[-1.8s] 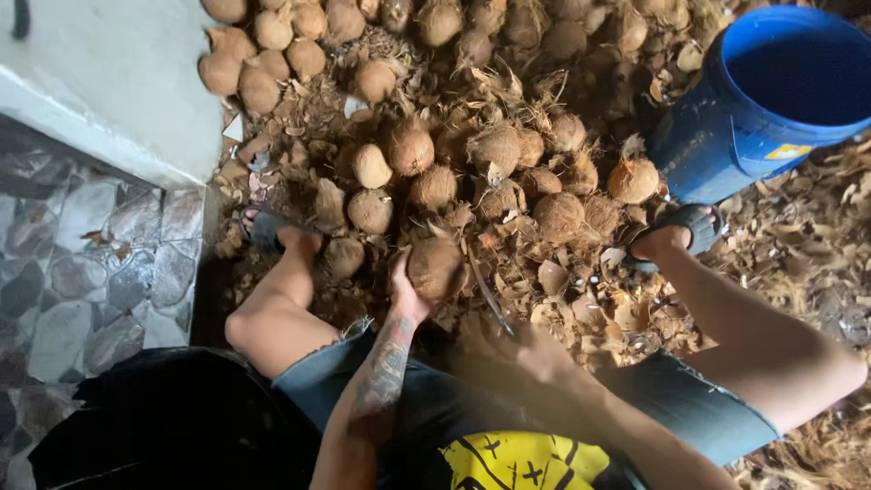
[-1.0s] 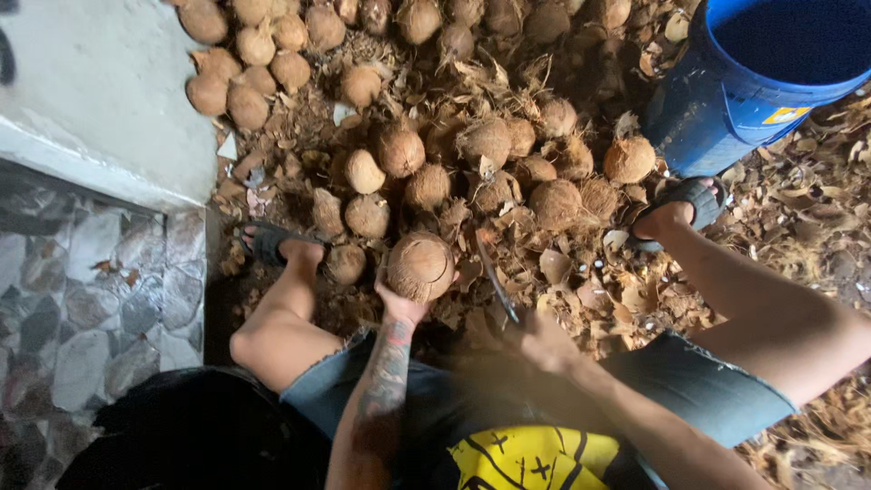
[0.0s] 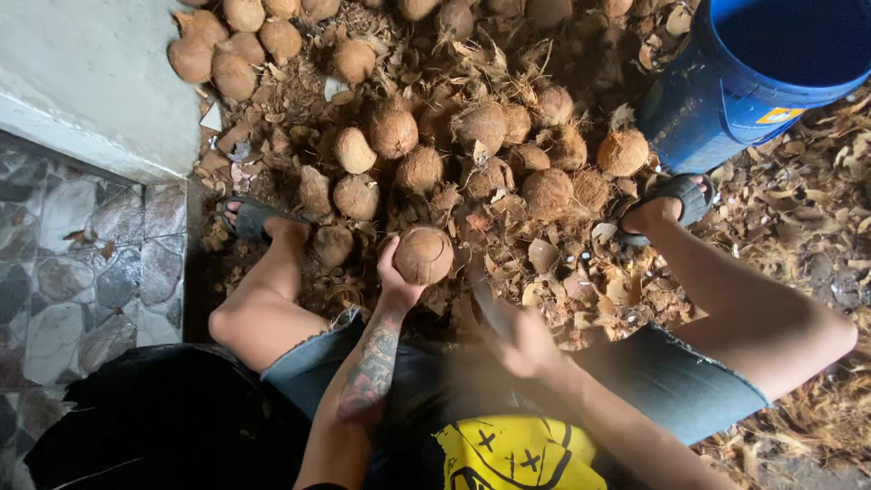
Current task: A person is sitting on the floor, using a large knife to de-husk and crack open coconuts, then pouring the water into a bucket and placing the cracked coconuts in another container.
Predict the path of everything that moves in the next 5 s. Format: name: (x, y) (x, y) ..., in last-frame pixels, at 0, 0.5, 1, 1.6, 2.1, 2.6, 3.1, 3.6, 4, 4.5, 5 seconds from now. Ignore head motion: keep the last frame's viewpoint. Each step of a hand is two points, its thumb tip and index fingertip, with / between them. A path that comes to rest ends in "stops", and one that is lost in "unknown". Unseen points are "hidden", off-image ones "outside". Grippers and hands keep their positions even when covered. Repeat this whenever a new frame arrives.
large curved knife: (490, 302) (628, 332) (470, 289) (540, 255) (496, 258) (491, 280) (485, 303) (639, 322) (515, 264) (488, 272) (477, 296)
right hand: (481, 358)/(488, 330) (506, 348)/(503, 347) (501, 375)/(496, 381) (519, 322)/(535, 324) (502, 339)/(518, 348) (493, 346)/(496, 338) (507, 345)/(504, 345) (598, 276)/(529, 332) (520, 335)/(527, 343) (481, 347)/(495, 345) (489, 335)/(477, 303)

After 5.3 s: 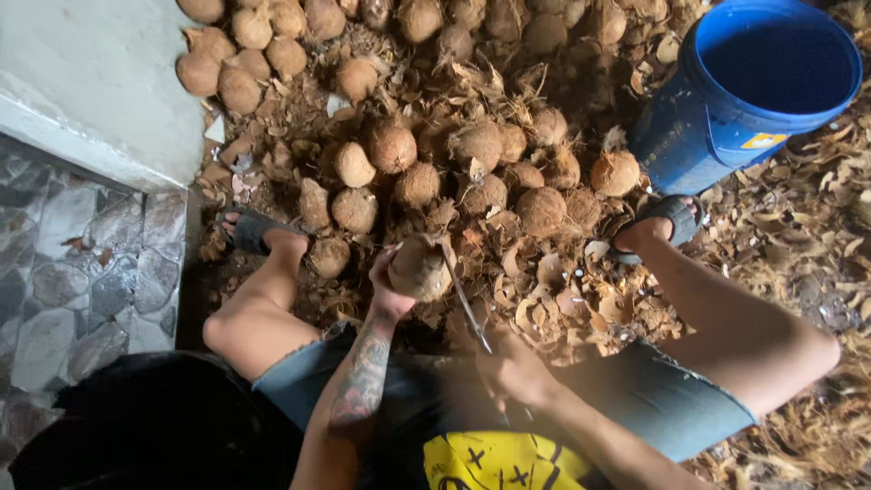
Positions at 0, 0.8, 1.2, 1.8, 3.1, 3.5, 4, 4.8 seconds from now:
large curved knife: (465, 302) (496, 282) (476, 305) (483, 308) (455, 300) (476, 303) (474, 276) (489, 279)
left hand: (394, 256)/(407, 254) (383, 265)/(399, 258) (395, 255)/(418, 260) (401, 251)/(418, 260) (386, 251)/(399, 250) (383, 244)/(404, 240) (371, 252)/(400, 245) (395, 259)/(405, 255)
right hand: (484, 377)/(493, 393) (493, 339)/(502, 353) (499, 359)/(491, 364) (486, 368)/(486, 355) (483, 374)/(487, 352) (484, 377)/(496, 375) (468, 363)/(472, 346) (484, 341)/(490, 348)

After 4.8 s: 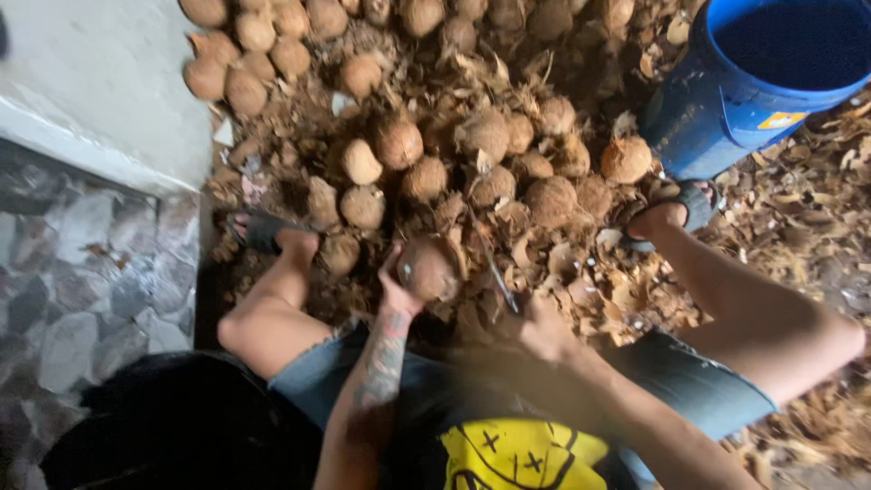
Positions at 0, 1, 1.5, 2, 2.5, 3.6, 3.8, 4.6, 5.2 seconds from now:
large curved knife: (497, 272) (474, 307) (479, 299) (491, 251) hidden (490, 311) (574, 392) (508, 249) (474, 299)
left hand: (402, 254)/(412, 249) (403, 240)/(422, 238) (411, 246)/(424, 257) (417, 249)/(436, 251) (392, 249)/(418, 243) (415, 250)/(437, 250) (415, 246)/(434, 254) (409, 245)/(428, 251) (420, 247)/(435, 251)
right hand: (491, 334)/(497, 342) (485, 366)/(480, 350) (475, 355)/(478, 348) (475, 326)/(477, 326) (498, 332)/(494, 333) (501, 368)/(507, 388) (514, 427)/(518, 428) (486, 367)/(488, 381) (487, 368)/(502, 374)

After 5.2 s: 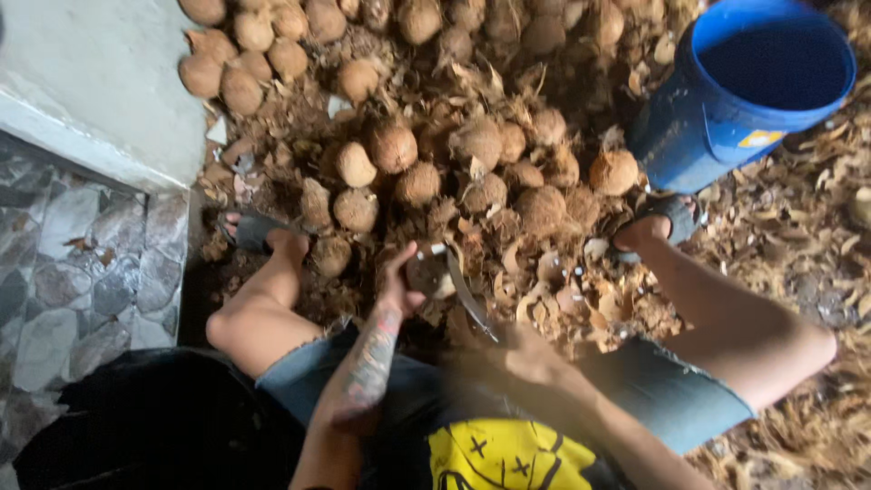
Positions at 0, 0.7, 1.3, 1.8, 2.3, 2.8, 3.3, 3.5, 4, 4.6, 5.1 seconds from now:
brown coconut: (431, 271) (425, 268) (427, 272) (419, 254) (422, 261) (414, 254) (420, 257) (416, 256) (425, 260) (420, 254) (428, 272)
large curved knife: (468, 297) (463, 293) (479, 277) (492, 263) (464, 293) (488, 262) (460, 293) (495, 287) (474, 299) (461, 290) (616, 362)
left hand: (416, 246)/(430, 251) (410, 244)/(429, 255) (413, 249)/(428, 266) (389, 243)/(414, 235) (411, 241)/(422, 253) (377, 237)/(397, 231) (395, 239)/(415, 248) (387, 232)/(410, 234) (400, 237)/(415, 247) (402, 237)/(416, 242) (411, 245)/(425, 259)
right hand: (481, 364)/(495, 371) (502, 358)/(485, 350) (510, 365)/(509, 357) (491, 341)/(495, 329) (479, 355)/(477, 332) (490, 321)/(494, 323) (501, 364)/(503, 362) (489, 336)/(488, 346) (486, 356)/(486, 353) (467, 363)/(450, 360) (498, 353)/(495, 334)

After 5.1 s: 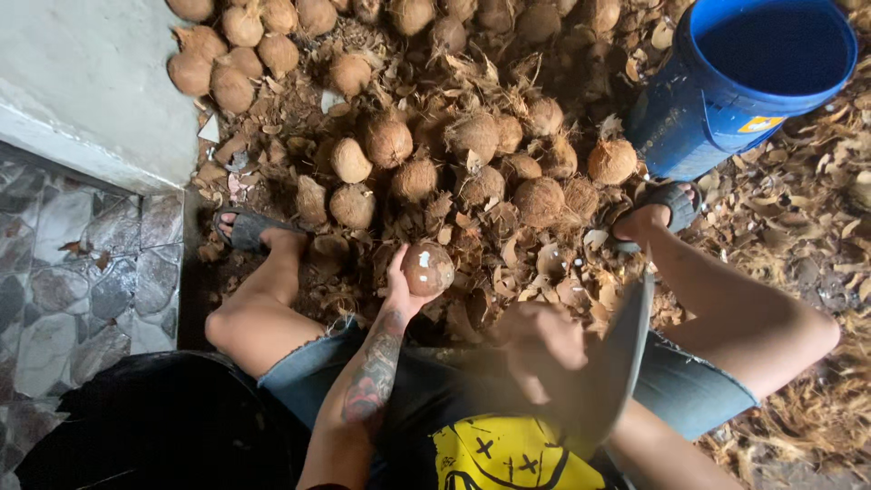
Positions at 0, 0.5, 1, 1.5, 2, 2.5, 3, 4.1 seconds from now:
brown coconut: (427, 269) (424, 263) (424, 257) (421, 259) (422, 248) (424, 265) (421, 268) (423, 272)
large curved knife: (619, 357) (534, 262) (466, 289) (461, 293) (494, 239) (475, 290) hidden (529, 262)
left hand: (409, 243)/(424, 257) (402, 236)/(417, 247) (401, 229)/(417, 233) (408, 233)/(419, 246) (382, 244)/(402, 229) (408, 244)/(422, 252) (399, 249)/(419, 250) (409, 252)/(427, 256)
right hand: (500, 351)/(496, 331) (507, 346)/(508, 337) (475, 357)/(476, 355) (497, 357)/(478, 300) (473, 334)/(477, 325) (466, 339)/(472, 308) (518, 380)/(509, 361) (501, 331)/(511, 351)

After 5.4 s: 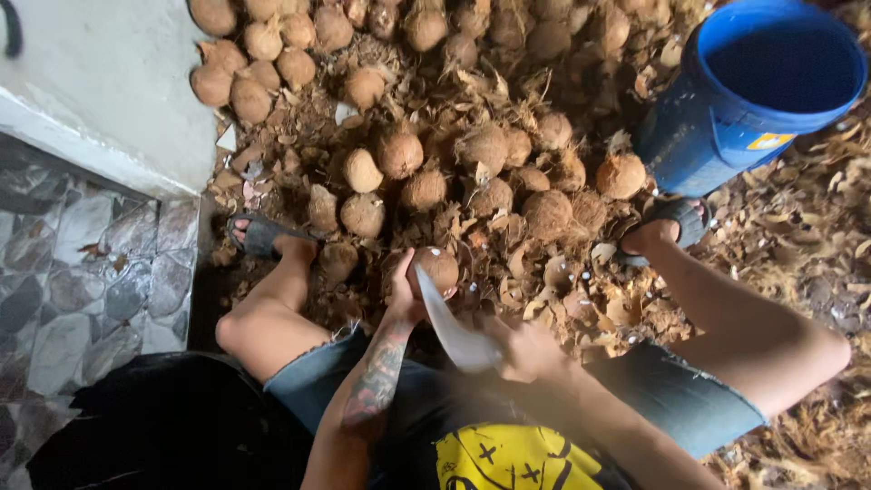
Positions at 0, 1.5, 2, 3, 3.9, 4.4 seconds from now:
brown coconut: (433, 272) (426, 271) (429, 265) (352, 256) (252, 419) (262, 428)
large curved knife: (452, 327) (465, 298) (495, 248) (480, 230) stops
left hand: (417, 249)/(432, 259) (408, 250)/(428, 263) (410, 246)/(420, 253) (312, 233)/(331, 228) (220, 433)/(263, 410) (246, 439)/(268, 408)
right hand: (493, 370)/(489, 332) (491, 347)/(492, 331) (490, 308)/(503, 283) (352, 253)/(359, 225) (220, 420)/(247, 408) (282, 375)/(298, 373)

